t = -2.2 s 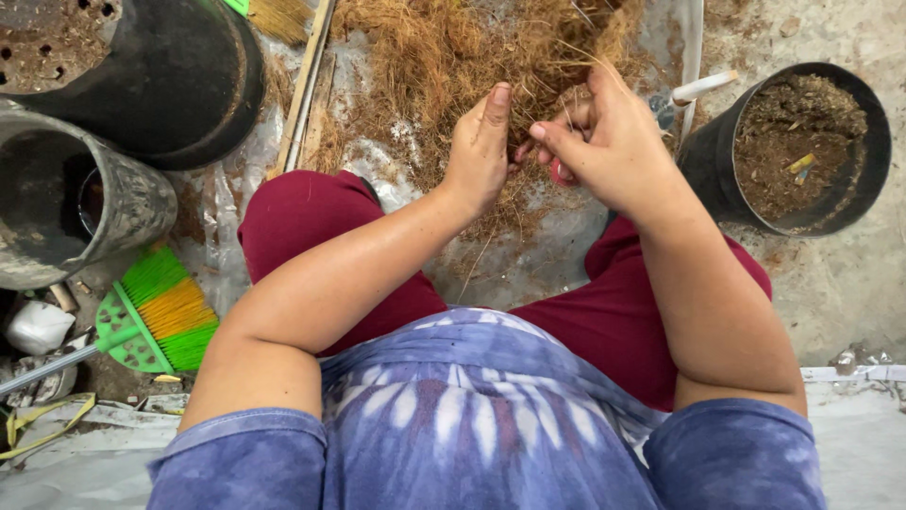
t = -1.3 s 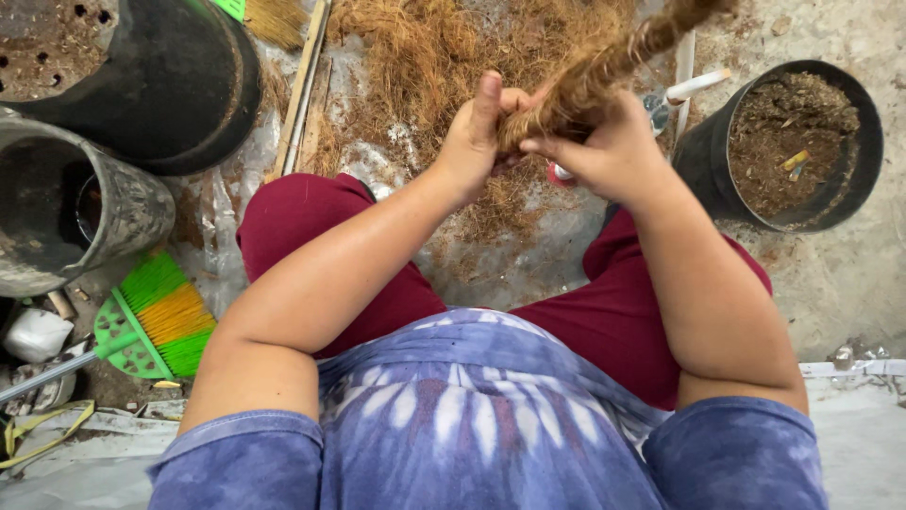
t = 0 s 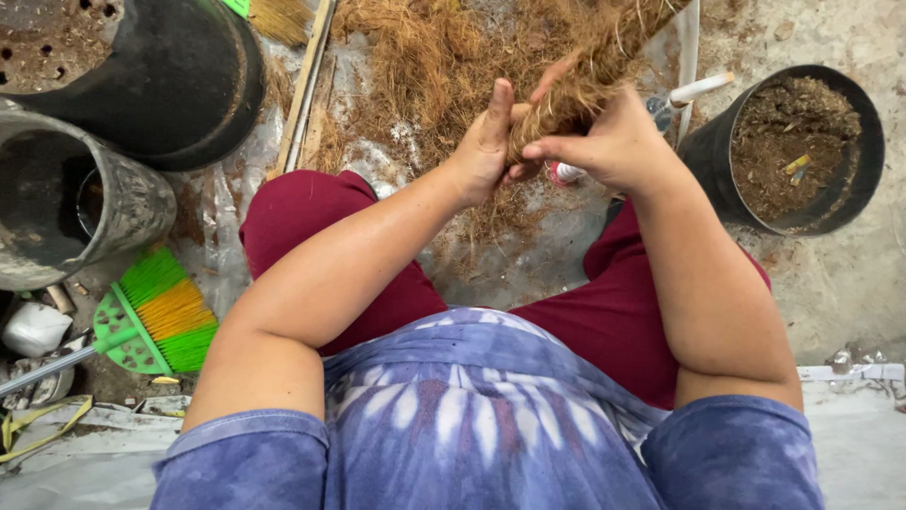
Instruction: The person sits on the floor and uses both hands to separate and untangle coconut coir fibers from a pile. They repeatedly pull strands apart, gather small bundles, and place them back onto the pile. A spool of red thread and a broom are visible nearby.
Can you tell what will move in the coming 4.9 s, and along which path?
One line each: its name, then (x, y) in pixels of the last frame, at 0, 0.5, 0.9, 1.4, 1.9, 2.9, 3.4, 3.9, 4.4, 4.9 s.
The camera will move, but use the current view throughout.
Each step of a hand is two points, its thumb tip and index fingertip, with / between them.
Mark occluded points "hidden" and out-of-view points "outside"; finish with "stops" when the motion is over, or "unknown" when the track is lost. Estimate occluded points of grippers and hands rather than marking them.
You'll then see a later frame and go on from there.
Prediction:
coir-wrapped pole: (595, 68) (551, 56) (548, 57) (555, 72) (536, 65) (573, 76) (598, 75) (562, 78) (522, 87) (522, 89)
white thread: (521, 112) (526, 110) (539, 95) (534, 101) (530, 106) hidden hidden hidden (515, 144) (529, 160)
left hand: (503, 75)/(543, 125) (482, 75)/(516, 131) (479, 63)/(531, 121) (502, 84)/(549, 141) (501, 88)/(524, 128) (493, 90)/(532, 139) (526, 84)/(538, 147) (540, 95)/(549, 82) (526, 111)/(524, 84) (532, 99)/(521, 87)
right hand: (530, 151)/(539, 97) (520, 123)/(555, 78) (546, 118)/(555, 50) (527, 136)/(542, 90) (544, 112)/(560, 87) (530, 150)/(533, 96) (540, 136)/(550, 96) (528, 138)/(532, 120) (529, 151)/(542, 144) (548, 178)/(553, 172)

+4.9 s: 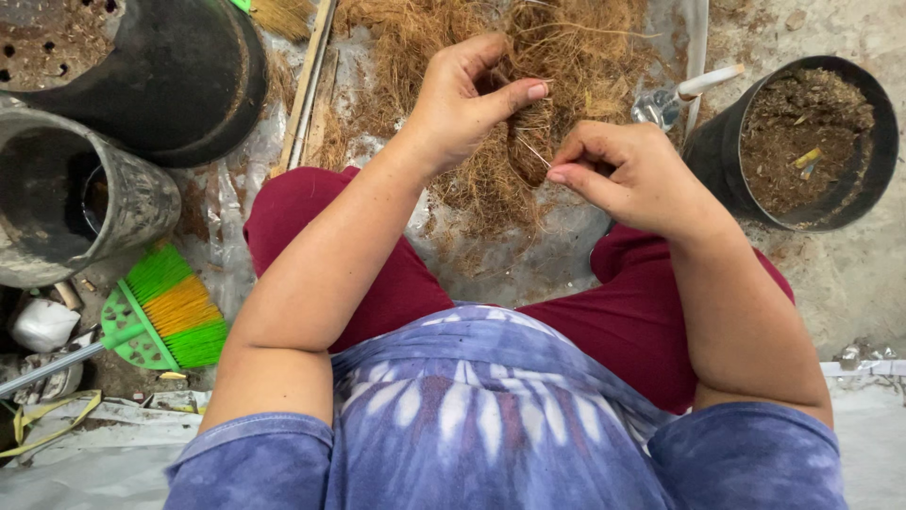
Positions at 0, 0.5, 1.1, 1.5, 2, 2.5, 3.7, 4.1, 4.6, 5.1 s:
coir-wrapped pole: (531, 82) (532, 88) (510, 71) (522, 74) (534, 83) (505, 70) (515, 72) (526, 77) (522, 73) (476, 39)
white thread: (538, 156) (547, 127) (545, 131) (543, 133) (554, 120) (511, 186) (545, 117) (563, 107) (557, 114) (488, 132)
left hand: (541, 93)/(529, 80) (536, 85)/(530, 66) (512, 57)/(490, 66) (528, 70)/(485, 82) (531, 76)/(522, 62) (498, 49)/(489, 40) (521, 70)/(480, 92) (533, 77)/(517, 65) (520, 79)/(511, 61) (472, 27)/(460, 6)
right hand: (557, 174)/(562, 167) (547, 136)/(542, 138) (500, 174)/(489, 175) (565, 135)/(563, 132) (569, 108)/(566, 111) (506, 128)/(491, 143) (564, 118)/(558, 132) (602, 80)/(593, 90) (572, 79)/(568, 89) (486, 173)/(486, 173)

